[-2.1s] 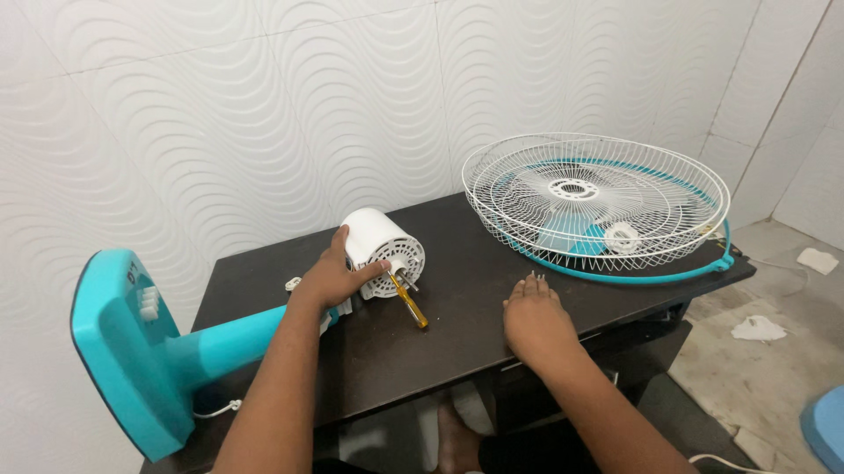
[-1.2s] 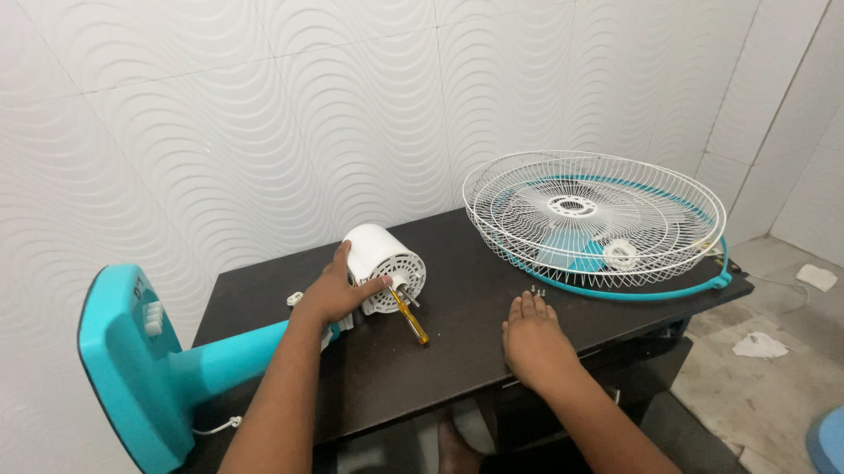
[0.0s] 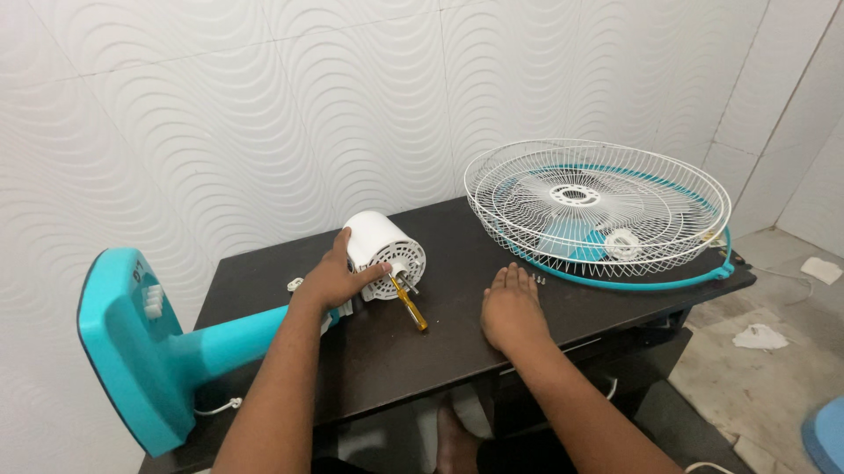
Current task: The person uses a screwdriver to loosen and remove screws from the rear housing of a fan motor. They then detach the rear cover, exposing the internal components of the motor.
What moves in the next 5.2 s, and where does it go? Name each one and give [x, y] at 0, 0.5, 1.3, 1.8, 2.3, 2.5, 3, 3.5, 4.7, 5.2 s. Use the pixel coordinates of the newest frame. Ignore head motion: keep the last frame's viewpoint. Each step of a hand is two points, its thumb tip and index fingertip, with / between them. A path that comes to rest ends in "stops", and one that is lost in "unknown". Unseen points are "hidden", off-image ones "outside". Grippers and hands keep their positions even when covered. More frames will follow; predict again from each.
left hand: [389, 271]/[343, 230] [388, 271]/[342, 229] [388, 271]/[343, 230] [384, 271]/[338, 232] [381, 264]/[337, 233] [383, 271]/[337, 233] [382, 265]/[338, 233] [383, 267]/[338, 232] [368, 245]/[331, 238] [367, 243]/[334, 235]
right hand: [489, 290]/[506, 268] [493, 289]/[511, 269] [473, 298]/[473, 294] [404, 319]/[412, 321] [419, 308]/[413, 319] [417, 304]/[412, 315] [425, 300]/[414, 316] [425, 301]/[414, 317] [407, 288]/[416, 319] [411, 298]/[415, 326]

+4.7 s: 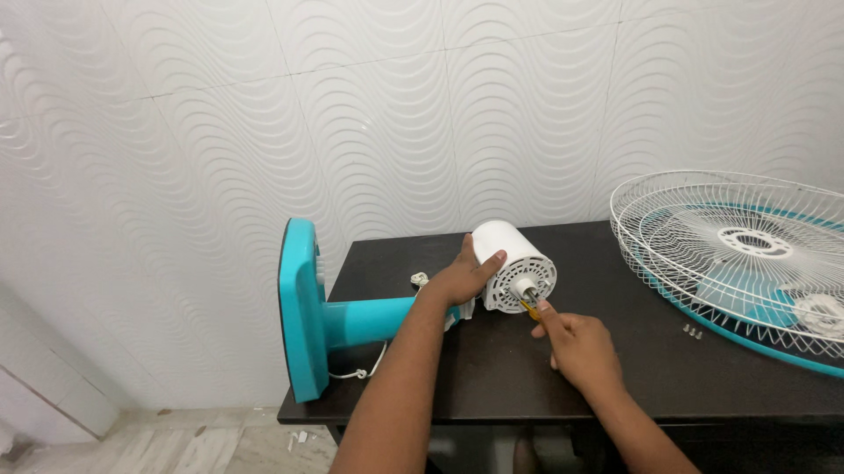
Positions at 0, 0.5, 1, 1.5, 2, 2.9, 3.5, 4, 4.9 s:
right hand: [541, 307]/[541, 341] [542, 318]/[540, 347] [536, 316]/[533, 335] [533, 320]/[533, 335] [541, 316]/[533, 339] [533, 321]/[546, 340] [540, 309]/[554, 336] [527, 316]/[536, 310] [524, 313]/[537, 311]

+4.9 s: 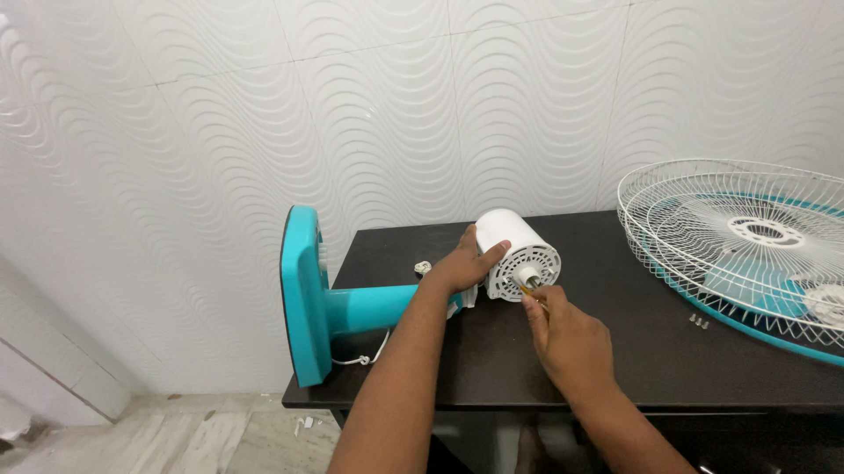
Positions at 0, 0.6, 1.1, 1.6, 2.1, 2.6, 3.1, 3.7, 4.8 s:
right hand: [527, 302]/[540, 300] [525, 309]/[531, 298] [517, 312]/[522, 302] [526, 307]/[537, 307] [527, 303]/[542, 305] [535, 298]/[548, 302] [524, 306]/[533, 300] stops

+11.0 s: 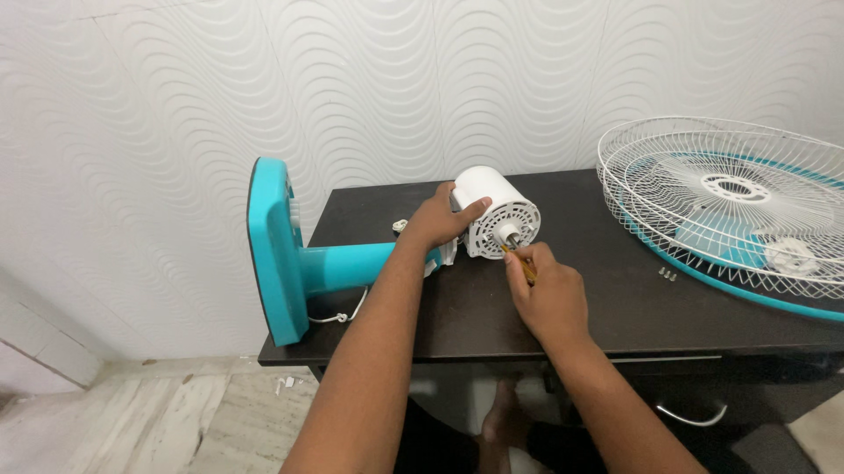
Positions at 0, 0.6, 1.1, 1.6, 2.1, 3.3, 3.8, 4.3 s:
yellow-handled screwdriver: [521, 263] [523, 264] [525, 264] [514, 252] [510, 249] [505, 249] [495, 253] [492, 252]
right hand: [510, 258]/[520, 256] [508, 256]/[517, 253] [510, 253]/[520, 255] [501, 251]/[508, 240] [502, 252]/[514, 234] [493, 254]/[498, 235] stops

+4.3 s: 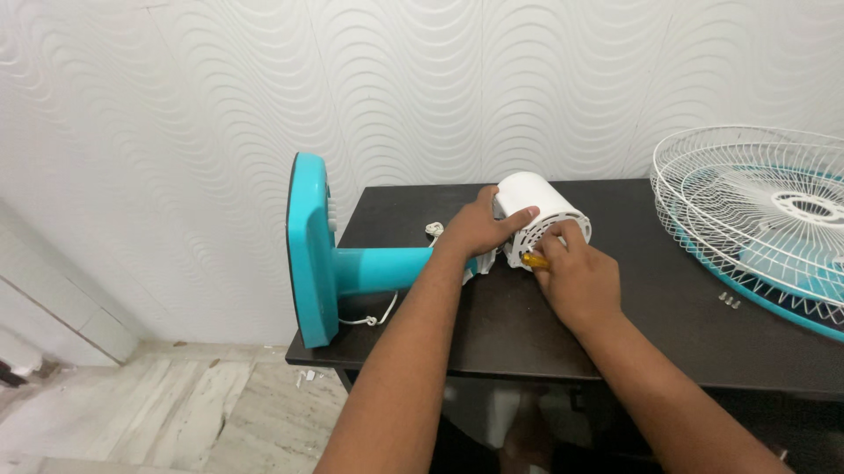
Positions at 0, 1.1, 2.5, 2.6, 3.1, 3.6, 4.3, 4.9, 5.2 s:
yellow-handled screwdriver: [537, 261] [542, 254] [639, 237] [628, 239] [605, 244] [583, 270] stops
right hand: [534, 263]/[544, 247] [539, 260]/[548, 243] [623, 234]/[628, 237] [615, 235]/[614, 241] [597, 238]/[608, 247] [619, 245]/[615, 234] [733, 303]/[747, 290] [752, 312]/[761, 304] [768, 329]/[775, 325]

